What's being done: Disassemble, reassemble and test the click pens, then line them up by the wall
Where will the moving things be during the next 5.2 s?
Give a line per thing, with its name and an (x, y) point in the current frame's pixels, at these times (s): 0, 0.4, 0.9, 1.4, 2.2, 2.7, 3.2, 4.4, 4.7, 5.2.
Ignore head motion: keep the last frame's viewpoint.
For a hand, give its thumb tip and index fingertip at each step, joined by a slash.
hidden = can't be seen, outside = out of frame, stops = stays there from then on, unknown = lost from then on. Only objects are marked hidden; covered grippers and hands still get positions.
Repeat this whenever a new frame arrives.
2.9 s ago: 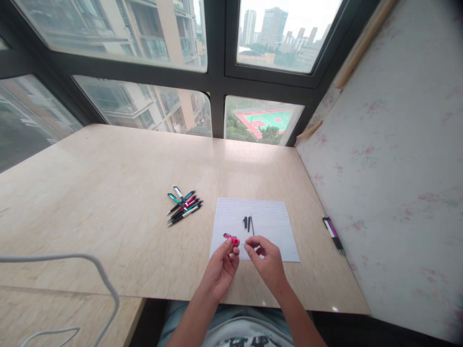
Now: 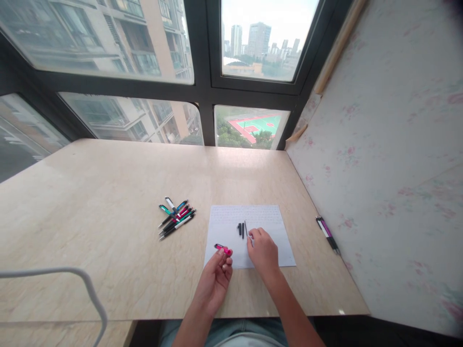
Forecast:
thin ink refill: (246, 229) (245, 231) (247, 244) (243, 255) (241, 261) (239, 259) (242, 256) (243, 254) (240, 253) (235, 252)
small metal spring: hidden hidden (252, 233) (252, 233) (252, 233) (252, 233) hidden (246, 254) (244, 252) (243, 251)
left hand: (224, 252)/(225, 250) (225, 253)/(226, 251) (220, 252)/(221, 248) (218, 250)/(220, 247) (232, 257)/(230, 252) (225, 255)/(224, 250) (228, 254)/(225, 248) (232, 256)/(230, 251) (227, 255)/(226, 250) (222, 255)/(221, 249)
right hand: (251, 238)/(249, 238) (249, 237)/(250, 240) (251, 251)/(250, 252) (255, 262)/(249, 261) (246, 262)/(242, 255) (255, 235)/(252, 225) (256, 241)/(250, 238) (247, 256)/(248, 255) (246, 256)/(246, 243) (247, 237)/(244, 224)

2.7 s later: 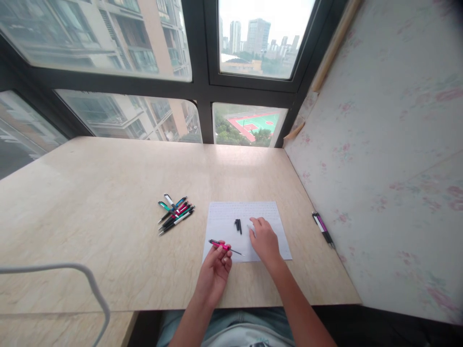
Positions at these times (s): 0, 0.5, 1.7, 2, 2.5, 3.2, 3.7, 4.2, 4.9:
black pen barrel tube: (240, 227) (240, 227) (240, 227) (240, 227) (242, 225) (253, 242) (250, 245) (241, 249) (241, 250)
small metal spring: (249, 227) hidden (243, 247) (242, 246) (241, 245) (239, 244) (238, 246) hidden hidden
right hand: (253, 230)/(249, 220) (254, 235)/(248, 232) (244, 249)/(245, 248) (244, 249)/(243, 238) (245, 232)/(242, 220) (261, 245)/(259, 246) (260, 248)/(256, 247) (250, 251)/(246, 250) (249, 250)/(246, 251)

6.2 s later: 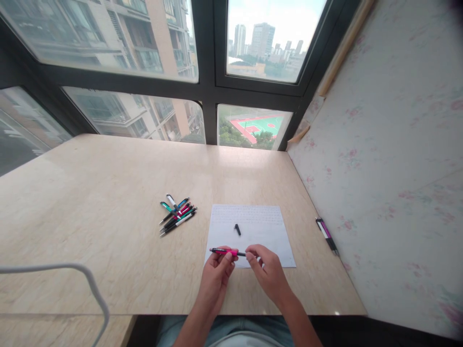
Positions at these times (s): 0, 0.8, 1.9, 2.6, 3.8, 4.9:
pink click pen body: (226, 252) (226, 252) (212, 247) (220, 248) (220, 250) (221, 252)
black pen barrel tube: (242, 254) (243, 254) (231, 247) (236, 249) (237, 251) hidden
black rubber pen grip: (237, 229) (237, 229) (244, 226) (246, 248) (245, 252) (242, 253)
left hand: (231, 253)/(229, 249) (231, 253)/(229, 249) (218, 248)/(216, 244) (225, 250)/(223, 245) (225, 252)/(224, 248) (227, 254)/(227, 250)
right hand: (249, 254)/(247, 258) (249, 252)/(250, 266) (248, 230)/(247, 231) (250, 251)/(246, 249) (247, 254)/(241, 253) (238, 254)/(235, 257)

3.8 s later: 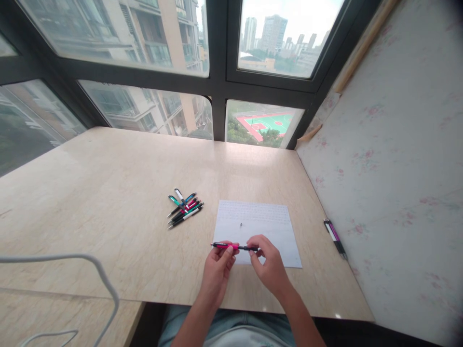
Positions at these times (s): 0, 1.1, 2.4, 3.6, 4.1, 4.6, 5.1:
pink click pen body: (226, 246) (228, 247) (225, 246) (222, 242) (230, 245) (237, 248) (235, 247)
black rubber pen grip: (252, 249) (249, 250) (249, 248) (240, 243) (249, 248) (257, 254) (254, 251)
silver pen tip cone: (241, 225) (241, 225) (241, 225) (253, 243) (256, 249) (254, 258) (251, 268)
left hand: (232, 248)/(230, 243) (233, 250)/(233, 246) (231, 248)/(229, 243) (228, 244)/(225, 239) (237, 248)/(233, 243) (244, 252)/(240, 247) (242, 251)/(237, 245)
right hand: (253, 252)/(248, 250) (245, 250)/(241, 253) (249, 251)/(245, 250) (256, 245)/(253, 245) (257, 251)/(254, 249) (263, 247)/(260, 247) (261, 252)/(259, 262)

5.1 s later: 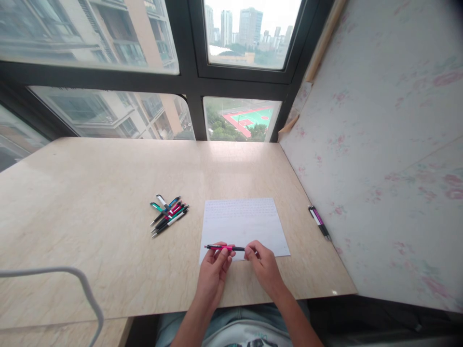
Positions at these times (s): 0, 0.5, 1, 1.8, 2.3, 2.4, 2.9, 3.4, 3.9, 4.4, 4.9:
pink click pen body: (221, 248) (222, 242) (245, 241) (258, 235) (268, 231) (269, 231) (271, 230) (271, 229) (271, 230) (272, 229) (265, 229)
black rubber pen grip: (240, 249) (231, 265) (242, 265) (247, 256) (257, 244) (258, 244) (259, 244) (259, 244) (260, 245) (261, 244) (254, 246)
silver pen tip cone: (238, 266) (236, 277) (240, 277) (242, 265) (253, 251) (253, 252) (255, 251) (254, 252) (256, 252) (257, 252) (249, 253)
white lined paper sheet: (242, 228) (242, 228) (242, 228) (242, 228) (242, 228) (242, 228) (242, 228) (242, 228) (242, 228) (250, 232) (254, 235)
left hand: (228, 250)/(224, 245) (226, 249)/(228, 244) (243, 262)/(245, 260) (236, 256)/(237, 256) (223, 252)/(224, 249) (222, 251)/(223, 248) (222, 251)/(223, 249) (221, 251)/(222, 249) (217, 251)/(220, 247) (222, 257)/(227, 247) (227, 264)/(231, 251)
right hand: (248, 248)/(246, 258) (243, 256)/(240, 260) (246, 242)/(246, 243) (252, 246)/(265, 220) (264, 236)/(274, 220) (266, 236)/(277, 220) (267, 236)/(279, 220) (266, 237)/(278, 220) (267, 237)/(280, 220) (269, 236)/(279, 219) (260, 236)/(273, 218)

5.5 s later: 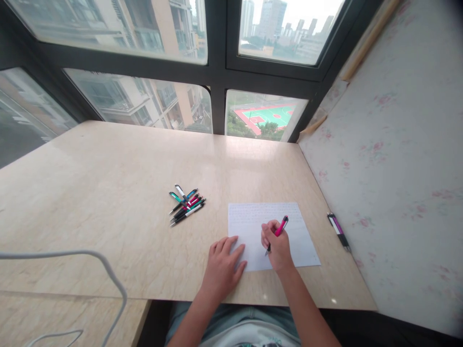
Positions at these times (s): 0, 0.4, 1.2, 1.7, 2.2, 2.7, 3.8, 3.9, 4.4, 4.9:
pink click pen body: (281, 227) (263, 215) (257, 229) (256, 229) (257, 229) (256, 228) (256, 228) (256, 229) (258, 227) (254, 227)
black rubber pen grip: (270, 247) (247, 226) stops
silver pen tip cone: (266, 254) (239, 230) (236, 224) stops
right hand: (264, 225)/(267, 231) (256, 212)/(242, 216) (240, 219)/(241, 230) (240, 219)/(241, 230) (241, 218)/(242, 230) (241, 217)/(242, 230) (241, 217)/(238, 224) (241, 218)/(238, 224) (242, 217)/(242, 229) (240, 218)/(242, 230)

